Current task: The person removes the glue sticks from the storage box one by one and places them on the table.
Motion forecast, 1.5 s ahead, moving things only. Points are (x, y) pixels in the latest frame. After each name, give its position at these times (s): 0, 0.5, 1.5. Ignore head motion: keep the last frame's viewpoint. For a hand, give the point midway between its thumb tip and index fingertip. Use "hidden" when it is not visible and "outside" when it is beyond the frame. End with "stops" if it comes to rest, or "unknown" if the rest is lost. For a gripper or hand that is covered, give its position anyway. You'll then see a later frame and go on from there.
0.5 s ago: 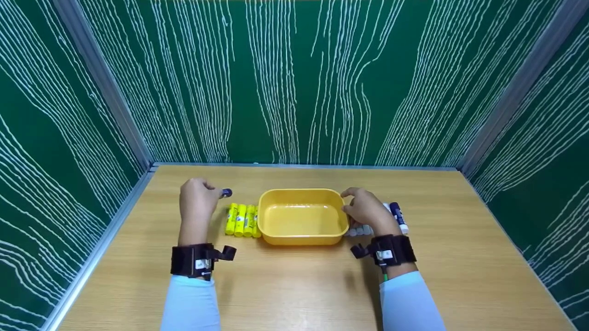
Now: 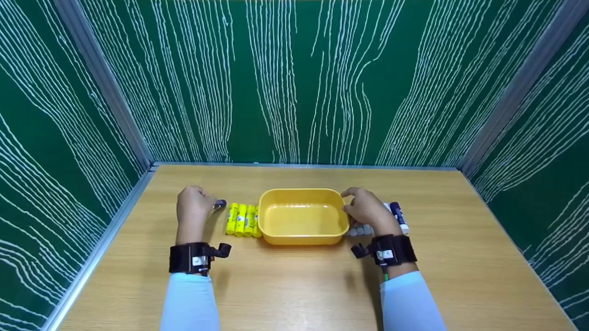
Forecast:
dark blue and white glue stick: (219, 205) (222, 214) (224, 218)
left hand: (222, 202) (231, 218) (236, 212)

